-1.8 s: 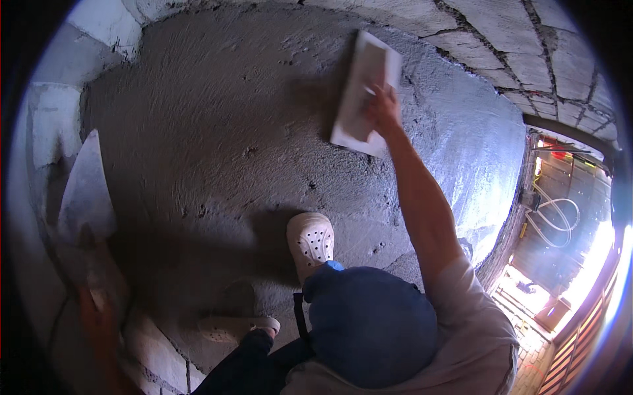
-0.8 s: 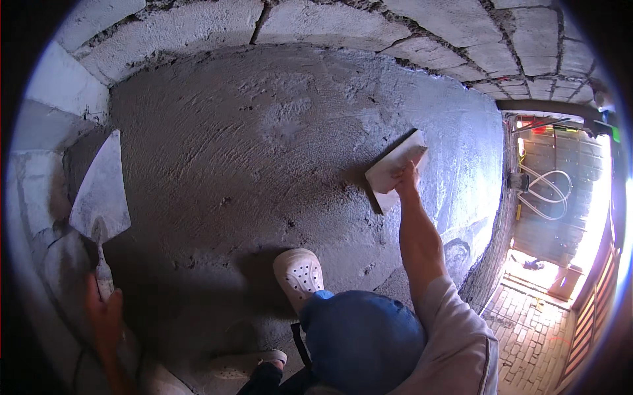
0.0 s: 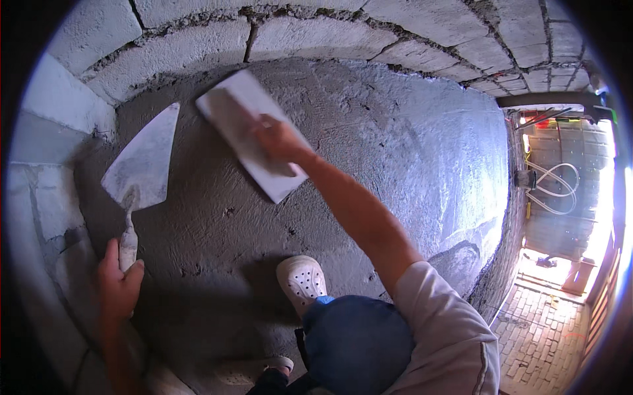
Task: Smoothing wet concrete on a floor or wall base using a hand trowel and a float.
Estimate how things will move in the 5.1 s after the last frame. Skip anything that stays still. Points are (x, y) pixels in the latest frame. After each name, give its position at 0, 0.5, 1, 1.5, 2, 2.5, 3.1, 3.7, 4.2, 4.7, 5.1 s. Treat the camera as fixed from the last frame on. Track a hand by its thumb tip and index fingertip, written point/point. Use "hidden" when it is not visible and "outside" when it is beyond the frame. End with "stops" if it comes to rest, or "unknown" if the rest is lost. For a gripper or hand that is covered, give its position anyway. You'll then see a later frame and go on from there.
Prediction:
white rectangular float: (253, 135) (360, 117) (314, 121) (247, 163) (270, 182) (392, 218) (202, 189) (226, 188) (285, 156) (317, 132) (378, 147)
pointed metal trowel: (136, 182) (103, 219) (92, 216) (97, 243) (109, 195) (91, 237) (87, 223) (96, 227) (103, 208) (96, 240) (95, 239)
left hand: (136, 262)/(127, 248) (113, 295)/(102, 272) (105, 295)/(91, 266) (119, 327)/(101, 304) (112, 286)/(96, 261) (105, 307)/(90, 289) (105, 305)/(88, 281) (113, 326)/(94, 306) (118, 291)/(101, 268) (119, 314)/(106, 297) (115, 318)/(100, 300)
right hand: (255, 130)/(255, 121) (362, 110)/(361, 107) (319, 110)/(317, 109) (253, 161)/(251, 150) (275, 194)/(268, 183) (404, 211)/(403, 212) (199, 186)/(199, 169) (207, 209)/(198, 189) (294, 166)/(282, 155) (320, 127)/(325, 116) (377, 143)/(378, 140)

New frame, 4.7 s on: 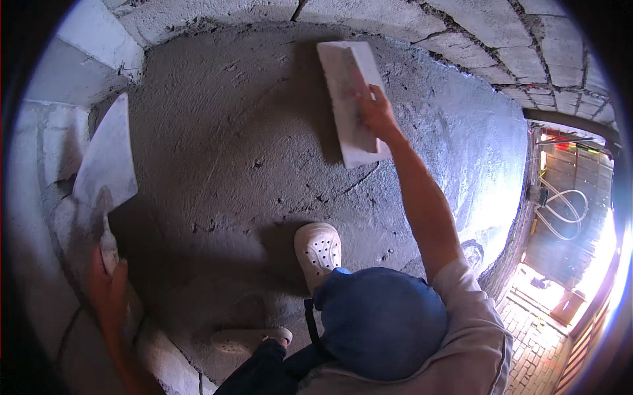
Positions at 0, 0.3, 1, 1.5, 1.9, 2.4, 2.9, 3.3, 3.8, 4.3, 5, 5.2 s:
white rectangular float: (355, 103) (410, 129) (352, 93) (223, 138) (221, 253) (316, 98) (239, 202) (188, 231) (277, 100) (390, 118) (250, 101) (198, 101)
pointed metal trowel: (105, 182) (103, 182) (101, 230) (92, 258) (89, 244) (93, 246) (79, 236) (80, 255) (97, 211) (106, 217) (106, 236) (101, 244)
left hand: (119, 266)/(107, 247) (114, 270)/(99, 250) (124, 312)/(113, 289) (131, 332)/(112, 312) (126, 326)/(103, 307) (127, 324)/(110, 304) (118, 316)/(100, 296) (123, 333)/(107, 315) (121, 303)/(106, 277) (126, 292)/(111, 264) (131, 313)/(118, 291) (133, 317)/(116, 295)
right hand: (360, 97)/(366, 88) (410, 125)/(411, 123) (363, 86)/(362, 88) (219, 132)/(227, 119) (213, 256)/(209, 246) (325, 106)/(318, 88) (256, 217)/(229, 202) (195, 240)/(159, 238) (276, 102)/(272, 73) (401, 109)/(413, 100) (254, 96)/(258, 73) (191, 96)/(197, 68)

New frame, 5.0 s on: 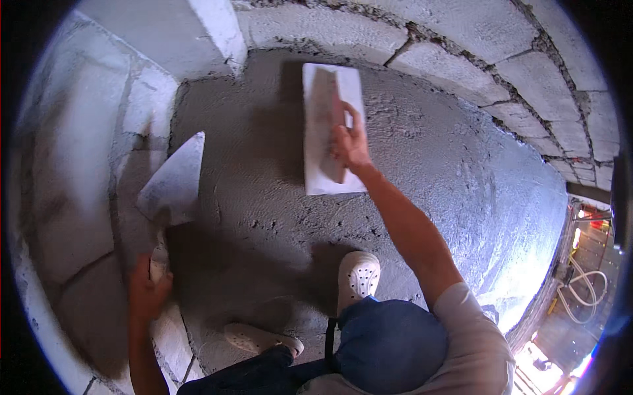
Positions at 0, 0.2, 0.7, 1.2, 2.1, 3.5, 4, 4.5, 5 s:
white rectangular float: (334, 128) (288, 114) (328, 118) (429, 152) (311, 122) (345, 203) (462, 216) (431, 168) (468, 214)
pointed metal trowel: (168, 200) (160, 206) (190, 169) (181, 170) (188, 163) (163, 174) (167, 173) (165, 193) (167, 200)
left hand: (167, 277)/(159, 253) (167, 280)/(156, 256) (177, 246)/(172, 222) (170, 245)/(166, 221) (177, 241)/(172, 217) (158, 243)/(147, 221) (158, 245)/(150, 223) (163, 270)/(154, 247) (164, 275)/(153, 251)
right hand: (339, 125)/(347, 105) (283, 107)/(295, 84) (321, 114)/(335, 92) (433, 150)/(446, 138) (306, 122)/(310, 98) (355, 216)/(342, 195) (462, 219)/(469, 210) (438, 170)/(446, 158) (466, 213)/(470, 210)

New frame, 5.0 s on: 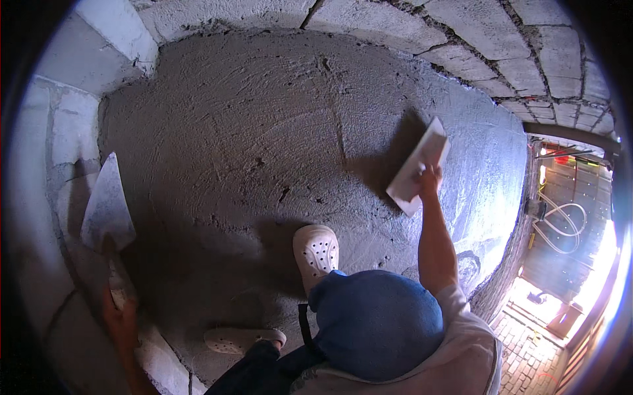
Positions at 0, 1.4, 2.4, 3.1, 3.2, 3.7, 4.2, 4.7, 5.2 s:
white rectangular float: (418, 166) (410, 140) (208, 133) (280, 159) (319, 154) (401, 160) (285, 123) (179, 227) (170, 151)
pointed metal trowel: (108, 227) (109, 218) (97, 232) (98, 225) (99, 227) (93, 237) (93, 257) (106, 272) (102, 264)
left hand: (126, 304)/(111, 282) (124, 296)/(110, 277) (122, 303)/(108, 287) (121, 296)/(108, 279) (122, 295)/(109, 278) (117, 304)/(104, 288) (127, 330)/(111, 311) (142, 344)/(123, 326) (138, 336)/(121, 318)
right hand: (416, 165)/(421, 161) (415, 137)/(415, 132) (206, 135)/(209, 119) (294, 168)/(280, 151) (334, 162)/(330, 145) (409, 157)/(409, 158) (291, 124)/(293, 120) (188, 243)/(167, 235) (172, 149)/(164, 143)

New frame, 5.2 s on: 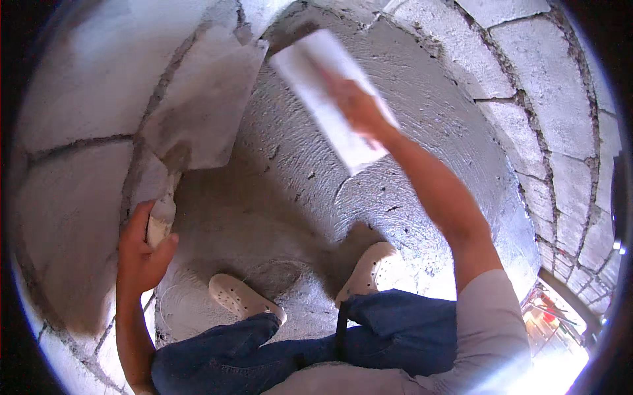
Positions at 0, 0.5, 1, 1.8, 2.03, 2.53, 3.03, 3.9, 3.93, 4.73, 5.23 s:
white rectangular float: (333, 99) (313, 94) (282, 218) (344, 82) (335, 56) (274, 177) (310, 117) (317, 177) (329, 171) (308, 139) (317, 128)
pointed metal trowel: (190, 133) (170, 134) (176, 133) (167, 133) (169, 147) (177, 121) (173, 119) (166, 129) (170, 128) (196, 132) (194, 126)
left hand: (170, 239)/(159, 205) (159, 247)/(148, 213) (160, 243)/(147, 210) (157, 248)/(145, 220) (157, 255)/(145, 224) (163, 241)/(152, 207) (163, 236)/(147, 203) (162, 238)/(151, 204) (164, 238)/(154, 204) (175, 246)/(164, 210) (172, 245)/(161, 210)
right hand: (339, 100)/(332, 87) (314, 87)/(314, 75) (287, 240)/(273, 227) (347, 83)/(345, 67) (337, 51)/(338, 39) (272, 186)/(259, 175) (313, 118)/(308, 108) (329, 186)/(312, 167) (341, 178)/(326, 160) (298, 140)/(291, 129) (309, 134)/(301, 122)

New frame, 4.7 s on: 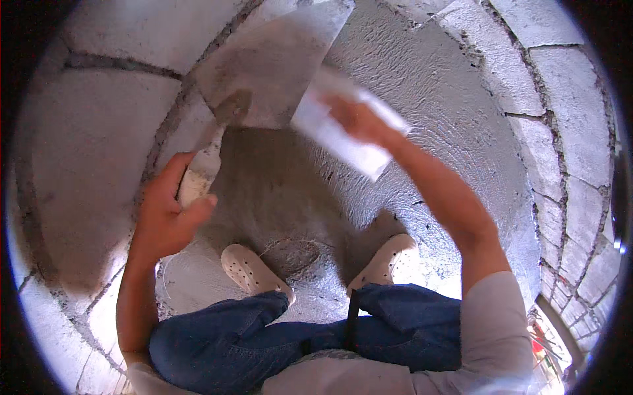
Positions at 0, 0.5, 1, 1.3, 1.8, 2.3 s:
white rectangular float: (346, 121) (356, 113) (428, 159) (458, 149) (406, 165) (487, 202)
pointed metal trowel: (249, 87) (249, 81) (232, 87) (248, 55) (352, 54) (294, 64)
left hand: (204, 201)/(198, 162) (201, 200)/(195, 161) (192, 196)/(186, 160) (187, 157)/(183, 117) (291, 116)/(298, 94) (236, 137)/(239, 103)
right hand: (337, 121)/(331, 110) (349, 117)/(342, 105) (430, 176)/(417, 147) (467, 161)/(468, 144) (406, 174)/(407, 150) (488, 201)/(490, 201)

